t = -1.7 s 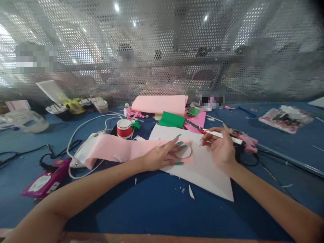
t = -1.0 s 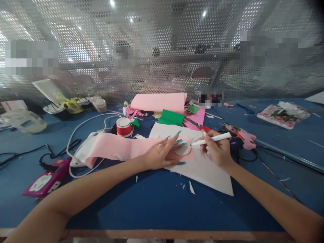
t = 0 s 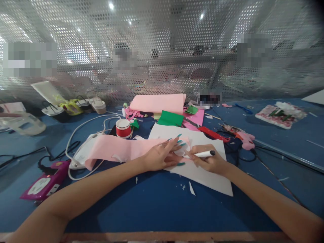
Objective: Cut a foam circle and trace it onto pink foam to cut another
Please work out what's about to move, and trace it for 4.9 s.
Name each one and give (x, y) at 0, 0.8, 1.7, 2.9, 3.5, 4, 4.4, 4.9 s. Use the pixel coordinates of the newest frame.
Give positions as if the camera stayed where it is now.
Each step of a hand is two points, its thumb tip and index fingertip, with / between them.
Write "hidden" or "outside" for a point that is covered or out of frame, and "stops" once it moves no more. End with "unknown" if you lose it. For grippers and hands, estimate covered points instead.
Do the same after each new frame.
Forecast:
white marker pen: (201, 155) (203, 151) (203, 142) (202, 136) (200, 134) (198, 132) (196, 131) (195, 129)
right hand: (190, 155)/(190, 161) (192, 150)/(202, 159) (195, 139)/(203, 148) (195, 132)/(199, 141) (193, 130)/(196, 139) (191, 128)/(195, 138) (189, 126)/(193, 136) (188, 125)/(192, 134)

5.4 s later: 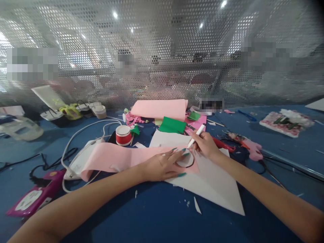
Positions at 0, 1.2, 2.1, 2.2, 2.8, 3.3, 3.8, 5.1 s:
white marker pen: (196, 136) (201, 139) (185, 134) (185, 135) (179, 134) (174, 136) (168, 138) (222, 155)
left hand: (180, 175)/(189, 152) (179, 175)/(184, 149) (177, 175)/(186, 155) (178, 176)/(186, 156) (176, 173)/(186, 153) (176, 172)/(185, 156) (177, 173)/(185, 156) (179, 184)/(183, 142)
right hand: (189, 133)/(194, 142) (194, 135)/(198, 144) (178, 132)/(185, 139) (176, 133)/(184, 139) (171, 134)/(179, 140) (166, 137)/(174, 141) (162, 141)/(169, 144) (198, 144)/(200, 148)

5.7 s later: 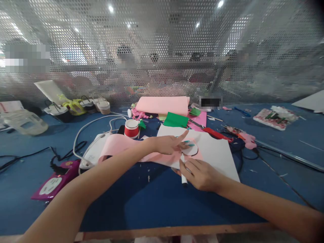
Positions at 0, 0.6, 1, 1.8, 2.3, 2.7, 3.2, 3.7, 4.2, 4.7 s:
white marker pen: (183, 170) (177, 159) (178, 161) (196, 172) (213, 172) (220, 160) (228, 133) (211, 129) (215, 133) (205, 134)
white foam circle: (189, 148) (189, 148) (189, 148) (189, 148) (189, 148) (189, 148) (191, 144) (180, 134) (189, 136) (189, 136)
long pink foam strip: (146, 153) (146, 153) (146, 153) (146, 153) (146, 153) (146, 153) (146, 153) (146, 153) (151, 157) (156, 158)
left hand: (174, 151)/(190, 129) (176, 152)/(190, 131) (177, 152)/(190, 132) (171, 152)/(190, 133) (170, 152)/(190, 133) (171, 152)/(190, 133) (177, 155)/(187, 131) (171, 138)/(168, 121) (187, 154)/(182, 136) (167, 136)/(170, 127)
right hand: (180, 169)/(179, 164) (178, 157)/(176, 155) (180, 157)/(178, 157) (196, 169)/(187, 163) (206, 168)/(198, 165) (214, 158)/(210, 161) (230, 129)/(221, 133) (221, 123)/(214, 127) (209, 131)/(204, 128) (201, 140)/(197, 131)

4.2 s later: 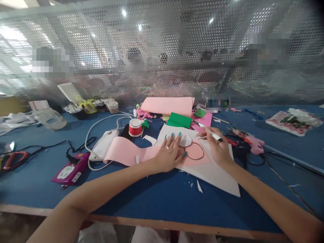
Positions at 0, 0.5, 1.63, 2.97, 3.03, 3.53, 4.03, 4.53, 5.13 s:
white marker pen: (214, 135) (203, 136) (201, 137) (199, 138) (199, 138) (209, 138) (205, 141) (200, 142) (193, 150)
black marker cap: hidden hidden hidden hidden hidden (167, 130) (176, 136) (180, 139) (182, 148)
long pink foam strip: (151, 155) (155, 156) (154, 153) (162, 151) stops
left hand: (185, 155)/(181, 137) (166, 136)/(170, 127) (185, 159)/(185, 143) (161, 128)/(160, 123) (160, 128)/(159, 124) (167, 129)/(169, 125) (176, 138)/(179, 134) (179, 140)/(183, 138) (179, 146)/(178, 150)
right hand: (208, 133)/(204, 130) (199, 142)/(195, 132) (197, 142)/(192, 133) (196, 143)/(190, 134) (196, 142)/(190, 134) (217, 133)/(203, 136) (206, 136)/(197, 137) (202, 138)/(196, 135) (195, 146)/(203, 158)

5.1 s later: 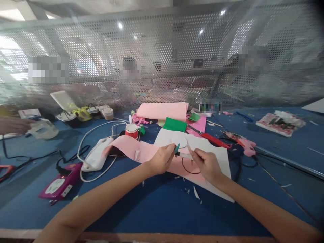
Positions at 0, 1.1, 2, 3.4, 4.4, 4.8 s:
white marker pen: (188, 156) (154, 128) stops
black marker cap: (177, 154) (147, 132) hidden hidden hidden hidden
long pink foam strip: (152, 154) (153, 156) (149, 140) (153, 144) (158, 148) (158, 148)
white foam sheet: (202, 162) (202, 162) (202, 152) (185, 113) (166, 91) (171, 93)
left hand: (174, 152)/(173, 157) (177, 171)/(179, 143) (154, 144)/(172, 136) (179, 160)/(176, 135) (175, 161)/(174, 140) (176, 160)/(174, 138)
right hand: (190, 152)/(198, 164) (206, 137)/(214, 134) (224, 126)/(219, 131) (214, 121)/(211, 113) (185, 91)/(188, 88) (188, 106)/(191, 107)

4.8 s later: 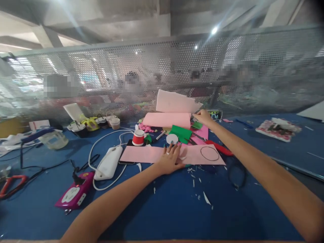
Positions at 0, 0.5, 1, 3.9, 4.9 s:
long pink foam strip: (168, 155) (172, 156) (163, 158) hidden (179, 166)
white foam sheet: (176, 103) (175, 110) stops
blue-handled scissors: (207, 170) (207, 170) (207, 170) hidden (222, 153)
left hand: (186, 166)/(181, 145) (181, 161)/(179, 147) (175, 157)/(169, 142) (179, 139)/(188, 145) (172, 134)/(170, 115)
right hand: (193, 115)/(195, 115) (217, 143)/(218, 142) (209, 148)/(216, 148) unknown

